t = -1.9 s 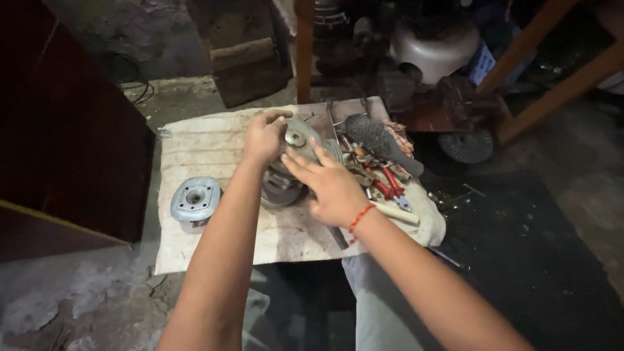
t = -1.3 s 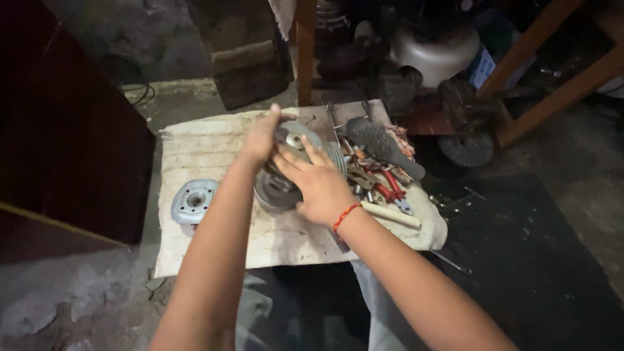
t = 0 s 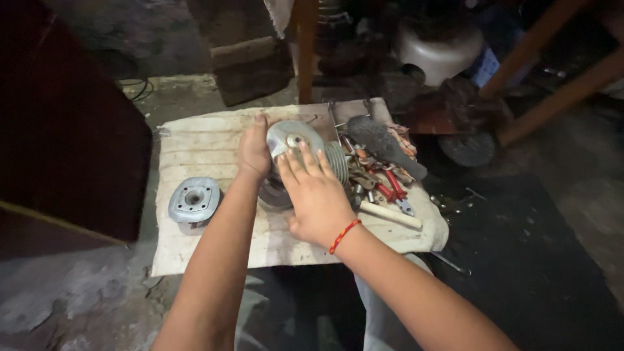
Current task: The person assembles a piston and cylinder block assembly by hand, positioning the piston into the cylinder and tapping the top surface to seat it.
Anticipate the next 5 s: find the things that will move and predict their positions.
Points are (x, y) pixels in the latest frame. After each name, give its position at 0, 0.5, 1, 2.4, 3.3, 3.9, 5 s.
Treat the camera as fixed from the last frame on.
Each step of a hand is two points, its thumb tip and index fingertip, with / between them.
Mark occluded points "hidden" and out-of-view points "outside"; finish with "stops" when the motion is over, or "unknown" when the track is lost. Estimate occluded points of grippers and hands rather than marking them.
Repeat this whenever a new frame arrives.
left hand: (259, 114)/(281, 122) (260, 113)/(277, 130) (260, 114)/(271, 133) (261, 111)/(271, 126) (263, 113)/(273, 132) (263, 114)/(278, 123) (264, 113)/(272, 121)
right hand: (291, 213)/(282, 152) (277, 183)/(272, 134) (278, 174)/(273, 121) (279, 185)/(275, 117) (279, 177)/(273, 124) (287, 192)/(276, 138) (301, 210)/(301, 156)

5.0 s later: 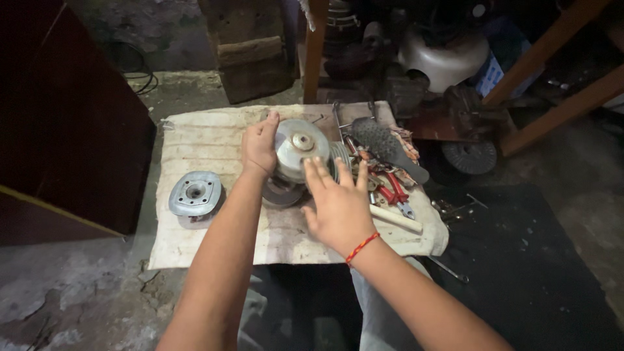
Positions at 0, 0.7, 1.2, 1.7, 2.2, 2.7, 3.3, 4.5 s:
brown piece of sandpaper: (306, 167) (323, 175) (324, 172) (301, 179) (287, 170) (278, 170) (285, 183) hidden
left hand: (275, 114)/(282, 123) (275, 115)/(282, 120) (278, 116)/(281, 122) (279, 119)/(282, 123) (275, 119)/(280, 121) (299, 179)/(263, 139) (300, 188)/(286, 168) (309, 177)/(261, 130)
right hand: (308, 211)/(310, 158) (299, 194)/(316, 162) (278, 205)/(324, 162) (304, 184)/(308, 167) (282, 172)/(279, 114) (268, 144)/(290, 115) (286, 113)/(290, 113) (292, 116)/(293, 116)

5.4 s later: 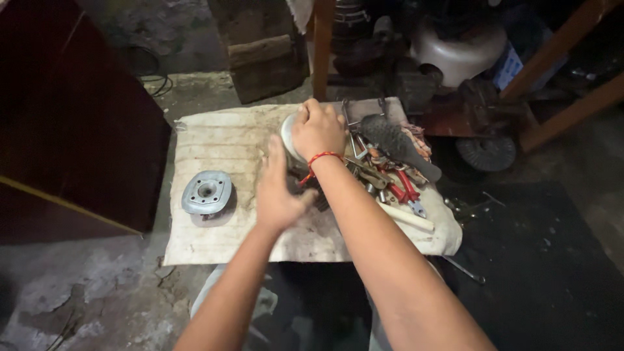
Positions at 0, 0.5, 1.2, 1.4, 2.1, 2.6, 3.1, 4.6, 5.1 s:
brown piece of sandpaper: hidden (288, 172) (283, 159) (280, 136) (287, 148) (285, 156) (282, 163) (279, 84) (285, 88)
left hand: (312, 187)/(274, 132) (298, 190)/(272, 143) (288, 166)/(278, 136) (288, 143)/(274, 110) (308, 169)/(270, 110) (321, 190)/(266, 132) (341, 207)/(295, 158) (259, 70)/(266, 67) (264, 78)/(263, 85)
right hand: (301, 110)/(303, 108) (296, 109)/(300, 108) (294, 109)/(298, 109) (293, 109)/(298, 108) (294, 107)/(297, 107) (293, 105)/(299, 104) (293, 104)/(299, 104) (294, 106)/(294, 101) (294, 112)/(303, 79)

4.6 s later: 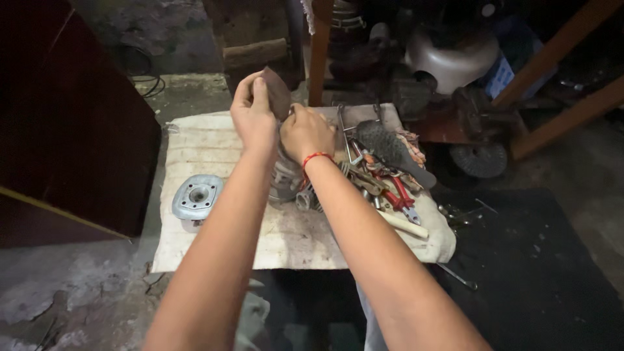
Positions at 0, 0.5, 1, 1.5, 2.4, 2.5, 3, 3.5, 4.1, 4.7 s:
brown piece of sandpaper: (277, 94) (283, 98) (283, 103) (285, 104) (289, 113) (291, 113) (310, 136) (312, 132) (302, 129) (306, 133)
left hand: (258, 80)/(264, 77) (263, 87)/(261, 95) (266, 99)/(263, 98) (272, 100)/(267, 94) (273, 101)/(271, 95) (273, 100)/(273, 91) (273, 91)/(272, 100) (280, 95)/(277, 102) (297, 113)/(296, 113) (299, 115)/(299, 113)
right hand: (291, 116)/(291, 111) (292, 122)/(301, 90) (282, 122)/(299, 90) (286, 123)/(296, 88) (288, 118)/(293, 105) (290, 117)/(297, 106) (321, 153)/(308, 127) (292, 165)/(311, 119) (309, 183)/(306, 116) (314, 186)/(309, 121)

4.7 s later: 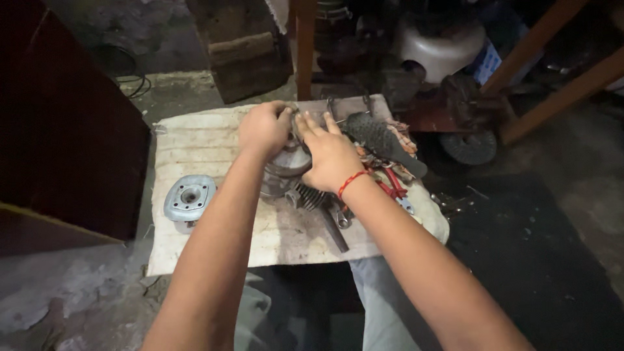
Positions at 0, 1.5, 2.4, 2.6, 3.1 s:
grey metal engine assembly with round cover and fins: (290, 161) (284, 166) (284, 164) (279, 164) (277, 164)
brown piece of sandpaper: (297, 129) (285, 147) (282, 134) stops
left hand: (290, 111)/(289, 109) (274, 90)/(273, 111) (261, 86)/(272, 120) (259, 83)/(274, 115) (258, 82)/(273, 113)
right hand: (309, 182)/(300, 117) (286, 178)/(282, 150) (287, 149)/(280, 125) (285, 154)/(280, 148) (282, 159)/(276, 144)

